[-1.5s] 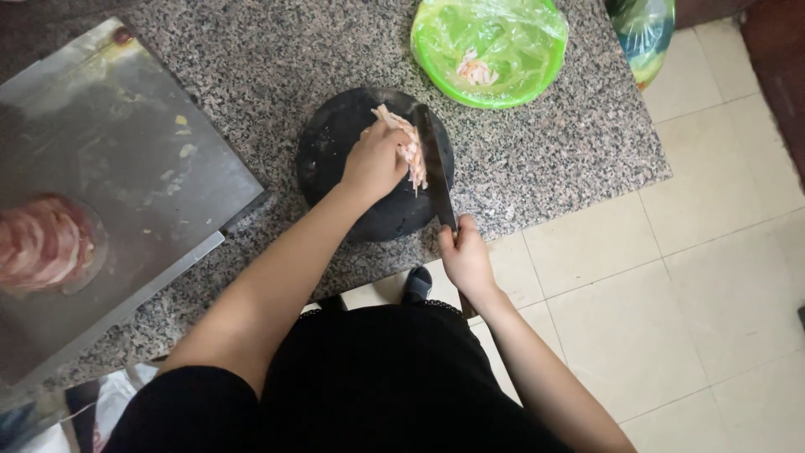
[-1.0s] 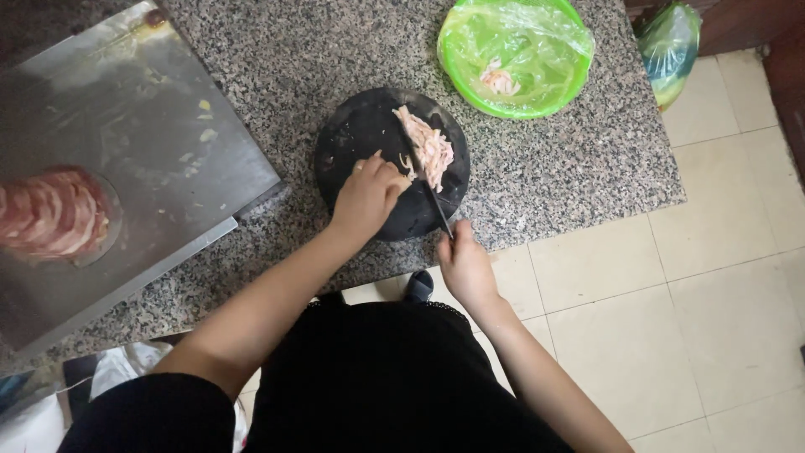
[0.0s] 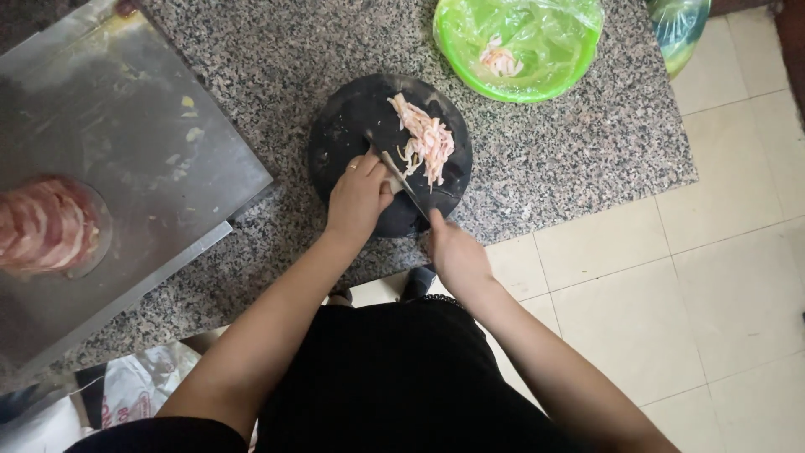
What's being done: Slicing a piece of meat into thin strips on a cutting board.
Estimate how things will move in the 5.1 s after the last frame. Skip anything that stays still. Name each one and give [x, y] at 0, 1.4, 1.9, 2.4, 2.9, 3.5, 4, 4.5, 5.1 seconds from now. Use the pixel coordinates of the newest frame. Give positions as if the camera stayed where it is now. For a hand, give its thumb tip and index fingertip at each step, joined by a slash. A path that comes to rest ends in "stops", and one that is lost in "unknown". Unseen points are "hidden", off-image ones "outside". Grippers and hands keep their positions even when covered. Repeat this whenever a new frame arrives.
large kitchen knife with wooden handle: [420, 209] [414, 212] [414, 208] [411, 203] [414, 189] [387, 169] [390, 175] [389, 172] [401, 195]
right hand: [437, 239]/[436, 226] [433, 240]/[430, 220] [431, 239]/[431, 222] [429, 233]/[426, 215] [431, 222]/[433, 212] [413, 209]/[409, 190] [415, 214]/[413, 194] [414, 216]/[411, 191] [425, 229]/[422, 204]

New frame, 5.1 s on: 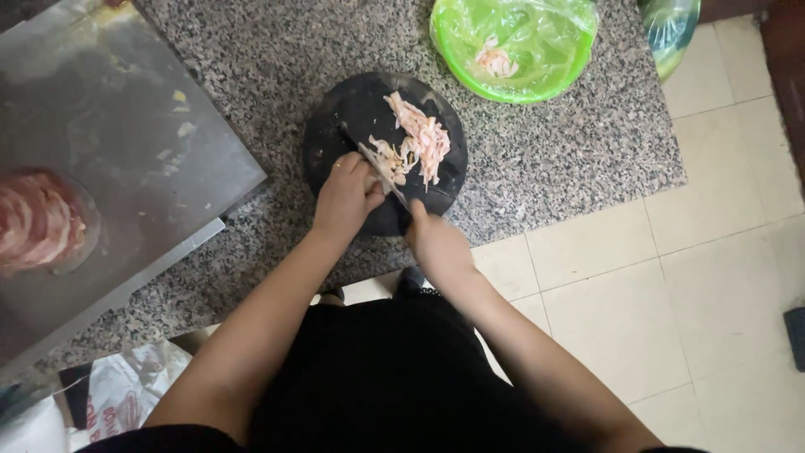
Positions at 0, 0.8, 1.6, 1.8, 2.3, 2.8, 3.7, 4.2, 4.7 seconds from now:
large kitchen knife with wooden handle: [396, 193] [384, 175] [409, 211] [377, 172] [380, 174] [379, 175] [381, 178] [410, 198] [380, 176]
right hand: [419, 228]/[417, 202] [405, 215]/[404, 190] [426, 251]/[426, 232] [400, 212]/[399, 198] [402, 213]/[401, 195] [400, 213]/[398, 191] [405, 217]/[402, 190] [425, 231]/[427, 217] [402, 216]/[402, 198]

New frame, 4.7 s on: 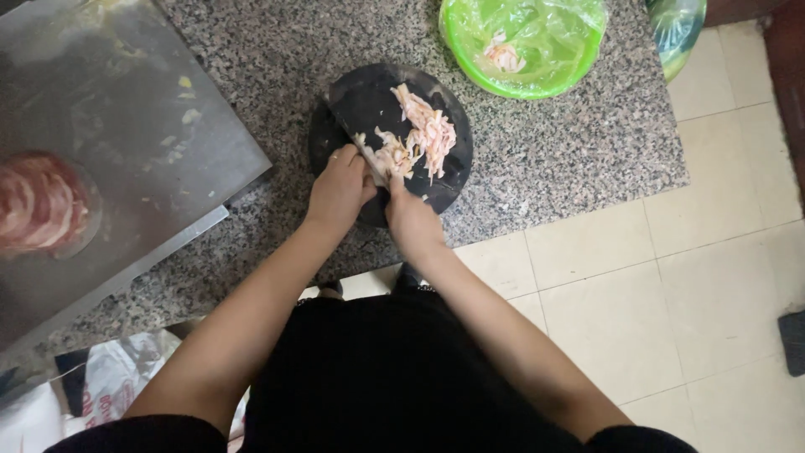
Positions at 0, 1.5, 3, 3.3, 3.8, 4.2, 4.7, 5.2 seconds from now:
large kitchen knife with wooden handle: [376, 167] [372, 165] [370, 169] [391, 195] [384, 188] [385, 184] [387, 190] [393, 182]
right hand: [398, 207]/[399, 190] [392, 204]/[392, 179] [389, 202]/[389, 180] [407, 228]/[406, 203] [401, 224]/[401, 204] [402, 221]/[402, 196] [404, 226]/[404, 206] [403, 210]/[406, 196]

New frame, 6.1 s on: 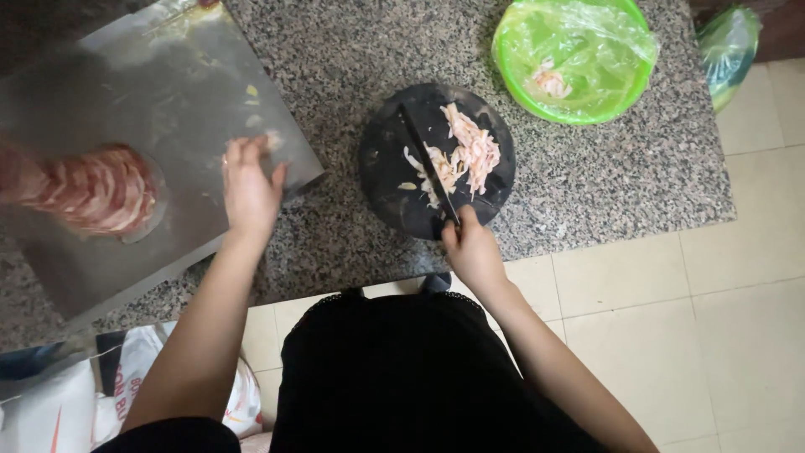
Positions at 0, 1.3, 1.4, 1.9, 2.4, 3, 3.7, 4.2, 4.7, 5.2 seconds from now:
large kitchen knife with wooden handle: [445, 199] [501, 235] [518, 241] [514, 192] [519, 200] [478, 210] [635, 73] [599, 118] [547, 149] [589, 177]
pile of thin pink meat strips: [463, 151] [466, 150] [464, 148] [460, 156] [461, 172] [461, 156] [630, 1] [587, 45] stops
pale piece of meat: [272, 141] [250, 149] stops
left hand: [285, 167]/[272, 144] [450, 202]/[453, 167] [447, 195]/[450, 160] [459, 222]/[419, 145] [454, 215]/[415, 144] [463, 199]/[421, 130] [582, 77]/[563, 2] [473, 136]/[471, 130] [468, 173]/[463, 172] [572, 28]/[579, 6]
right hand: [447, 230]/[452, 228] [508, 265]/[525, 245] [525, 273]/[543, 254] [509, 205]/[514, 190] [531, 217]/[523, 219] [490, 223]/[487, 235] [639, 100]/[634, 102] [607, 145]/[600, 153] [555, 168]/[546, 168] [590, 199]/[581, 191]

